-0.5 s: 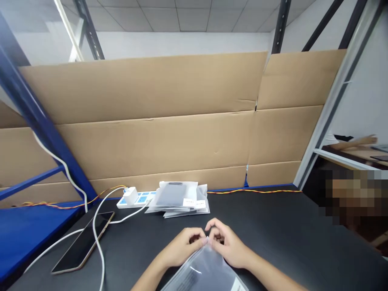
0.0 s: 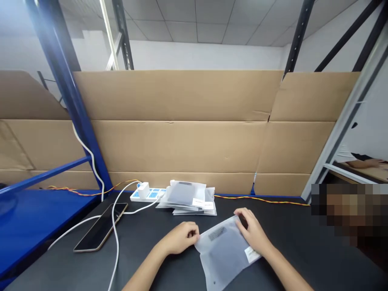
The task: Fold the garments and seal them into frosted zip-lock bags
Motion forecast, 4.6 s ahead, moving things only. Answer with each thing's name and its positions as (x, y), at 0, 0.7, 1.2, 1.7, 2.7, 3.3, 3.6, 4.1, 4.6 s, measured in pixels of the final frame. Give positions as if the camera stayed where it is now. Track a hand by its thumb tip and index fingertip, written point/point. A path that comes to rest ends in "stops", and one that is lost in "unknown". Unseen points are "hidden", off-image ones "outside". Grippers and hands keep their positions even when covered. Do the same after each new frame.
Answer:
frosted zip-lock bag with dark garment: (227, 252) (277, 215) (273, 204) stops
frosted zip-lock bag with white label: (184, 194) (184, 194) (184, 194) (184, 194) (186, 194) (234, 233) (224, 238) (214, 239) (205, 230)
left hand: (199, 238)/(197, 244) (201, 232)/(199, 239) (199, 226)/(197, 233) (205, 225)/(203, 228) (178, 206)/(188, 194) (227, 250)/(232, 251) (212, 225)/(212, 228) (210, 221)/(206, 229) (200, 206)/(200, 214)
right hand: (237, 221)/(236, 218) (270, 224)/(266, 210) (263, 207)/(259, 203) (227, 207)/(224, 208) (230, 211)/(227, 212) (233, 218)/(230, 221) (237, 239)/(235, 236) (226, 236)/(228, 238) (235, 240)/(230, 237)

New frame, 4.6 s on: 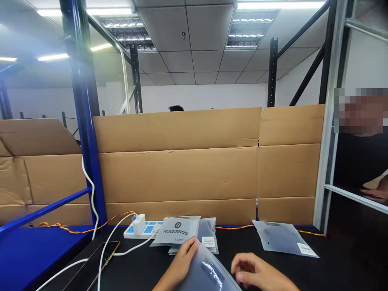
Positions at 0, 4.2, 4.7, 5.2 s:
frosted zip-lock bag with white label: (207, 274) outside stops
navy blue garment: hidden hidden outside (232, 281)

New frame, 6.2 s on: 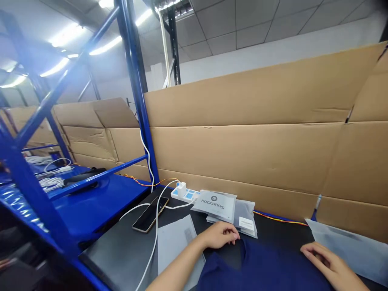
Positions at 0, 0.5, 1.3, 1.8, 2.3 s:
navy blue garment: (267, 270) (267, 270) (271, 282) outside outside
left hand: (238, 238)/(241, 242) (237, 237)/(242, 239) (246, 245)/(248, 243) outside (208, 278)/(209, 275)

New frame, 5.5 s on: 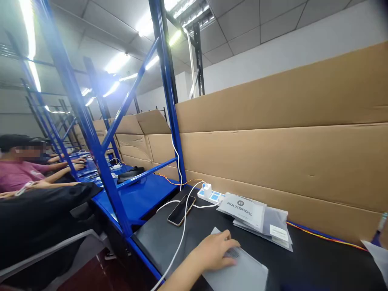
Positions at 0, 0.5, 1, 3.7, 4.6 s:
frosted zip-lock bag with white label: (238, 267) (246, 263) (261, 279) hidden (263, 280)
navy blue garment: hidden hidden (318, 275) outside (293, 288)
left hand: (236, 270)/(240, 247) (259, 260)/(259, 252) (272, 278)/(273, 277) (262, 278)/(261, 279) (271, 261)/(267, 261)

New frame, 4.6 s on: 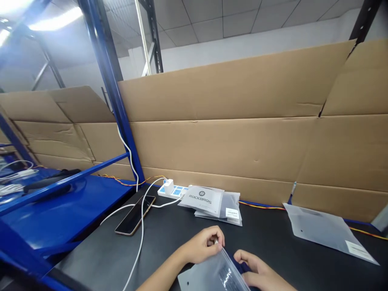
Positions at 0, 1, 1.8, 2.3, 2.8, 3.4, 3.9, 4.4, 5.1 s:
frosted zip-lock bag with white label: (213, 276) (221, 279) (242, 276) (241, 279) (237, 278) (246, 270) (247, 263) (236, 255) (315, 218)
left hand: (225, 248)/(221, 248) (223, 249)/(224, 251) (225, 242)/(230, 243) (234, 264)/(236, 250) (235, 257)/(239, 248) (218, 256)/(213, 259) (221, 242)/(218, 247) (220, 227)/(219, 234) (201, 213)/(210, 205)
right hand: (239, 282)/(237, 270) (244, 260)/(245, 265) (258, 236)/(257, 234) (249, 239)/(249, 238) (246, 243)/(246, 243) (262, 232)/(265, 236) unknown

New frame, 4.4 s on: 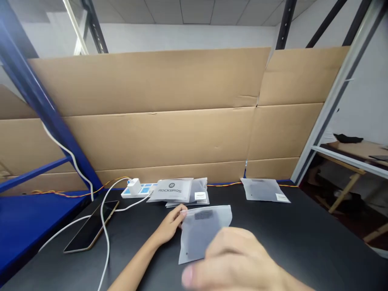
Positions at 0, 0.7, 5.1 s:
frosted zip-lock bag with white label: (203, 230) (258, 185) (263, 190)
frosted ROCKBROS logo bag: (171, 190) (169, 189) (128, 244)
left hand: (188, 211)/(188, 218) (170, 205)/(179, 195) (167, 252)/(172, 236)
right hand: (204, 270)/(194, 250) (261, 196)/(254, 184) unknown

